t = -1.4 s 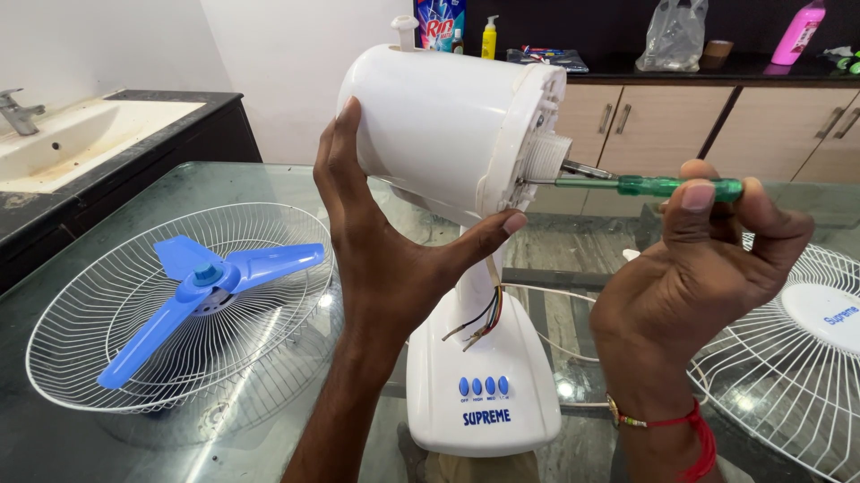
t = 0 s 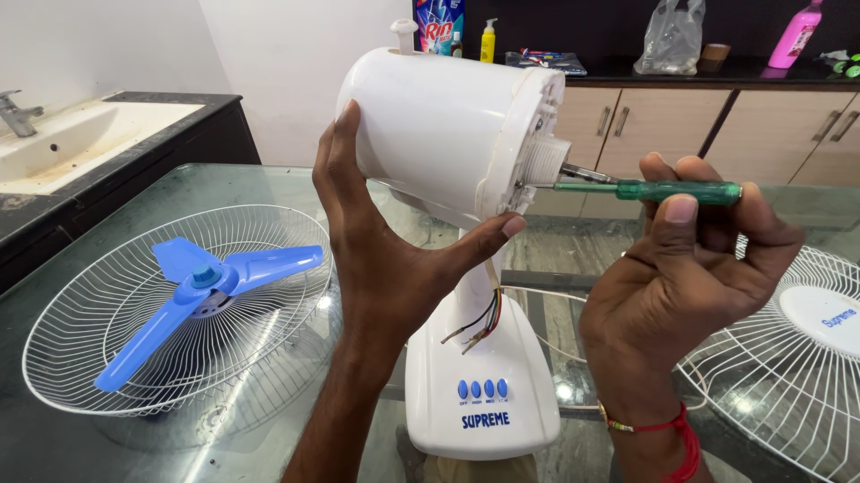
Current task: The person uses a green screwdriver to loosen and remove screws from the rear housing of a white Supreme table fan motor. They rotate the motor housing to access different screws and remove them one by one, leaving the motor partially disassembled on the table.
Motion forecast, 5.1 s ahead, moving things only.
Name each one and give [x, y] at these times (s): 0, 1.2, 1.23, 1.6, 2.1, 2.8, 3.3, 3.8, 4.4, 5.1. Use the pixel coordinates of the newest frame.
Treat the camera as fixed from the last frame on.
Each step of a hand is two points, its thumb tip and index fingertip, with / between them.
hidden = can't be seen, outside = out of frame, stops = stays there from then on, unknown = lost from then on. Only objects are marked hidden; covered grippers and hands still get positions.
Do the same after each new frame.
right hand: [684, 203]/[732, 207] [695, 201]/[740, 213] [695, 201]/[738, 216] [690, 200]/[739, 208] [696, 202]/[741, 210] [693, 198]/[744, 195] [674, 199]/[741, 203] [672, 195]/[743, 192] [681, 197]/[739, 200] [684, 196]/[738, 206]

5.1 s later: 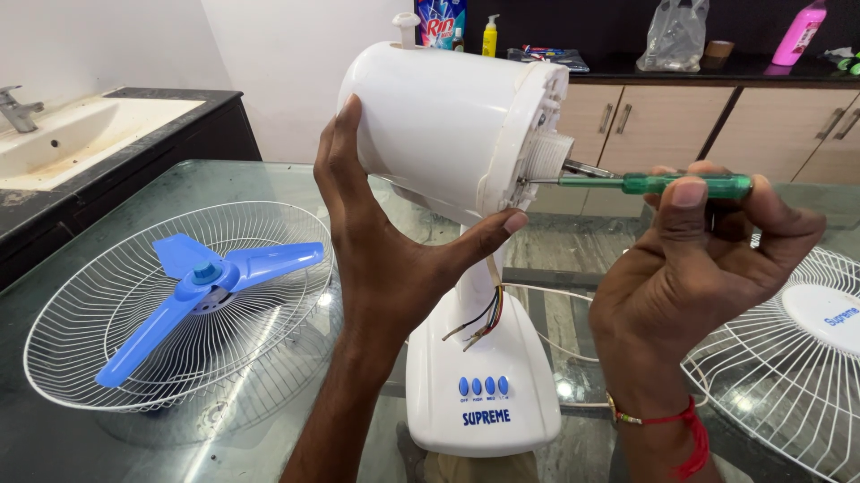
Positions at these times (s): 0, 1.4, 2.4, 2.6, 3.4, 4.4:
green screwdriver: [652, 184] [656, 188] [654, 185] [654, 186] [663, 194] [574, 243]
left hand: [514, 230]/[351, 119] [515, 230]/[351, 107] [509, 224]/[348, 104] [513, 222]/[352, 106] [513, 219]/[396, 123] [515, 221]/[398, 127]
right hand: [690, 193]/[745, 204] [696, 202]/[749, 210] [680, 201]/[745, 208] [679, 199]/[755, 192] [691, 202]/[762, 176] [527, 197]/[545, 177]

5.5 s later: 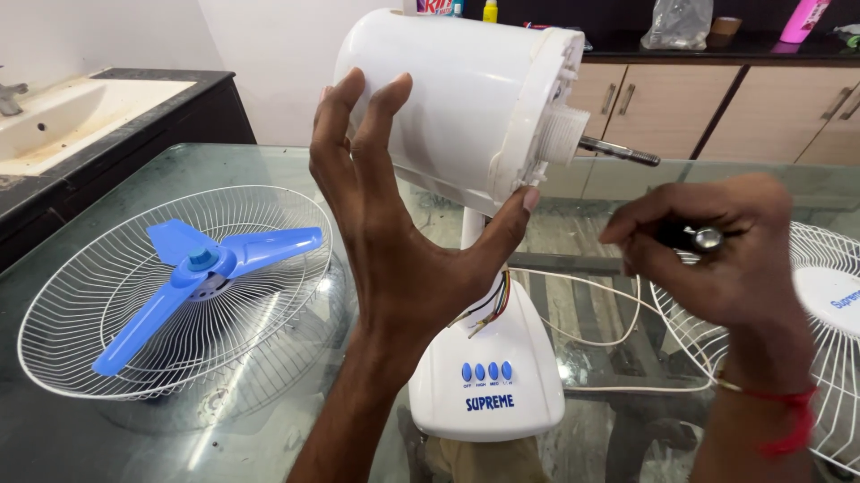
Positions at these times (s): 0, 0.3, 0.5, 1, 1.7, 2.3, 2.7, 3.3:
green screwdriver: [696, 237] [717, 251] [686, 264] [672, 297] [653, 300] [664, 279] [696, 266] [646, 254]
left hand: [521, 201]/[399, 101] [516, 199]/[411, 116] [504, 194]/[429, 140] [457, 175]/[437, 185] [439, 168]/[418, 180] [459, 182]/[444, 192] [512, 242]/[500, 249] [576, 294]/[576, 264]
right hand: [634, 237]/[619, 231] [659, 273]/[650, 262] [658, 300]/[658, 291] [648, 343]/[661, 329] [637, 346]/[639, 329] [629, 309]/[636, 309] [630, 298]/[625, 290] [583, 271]/[576, 281]

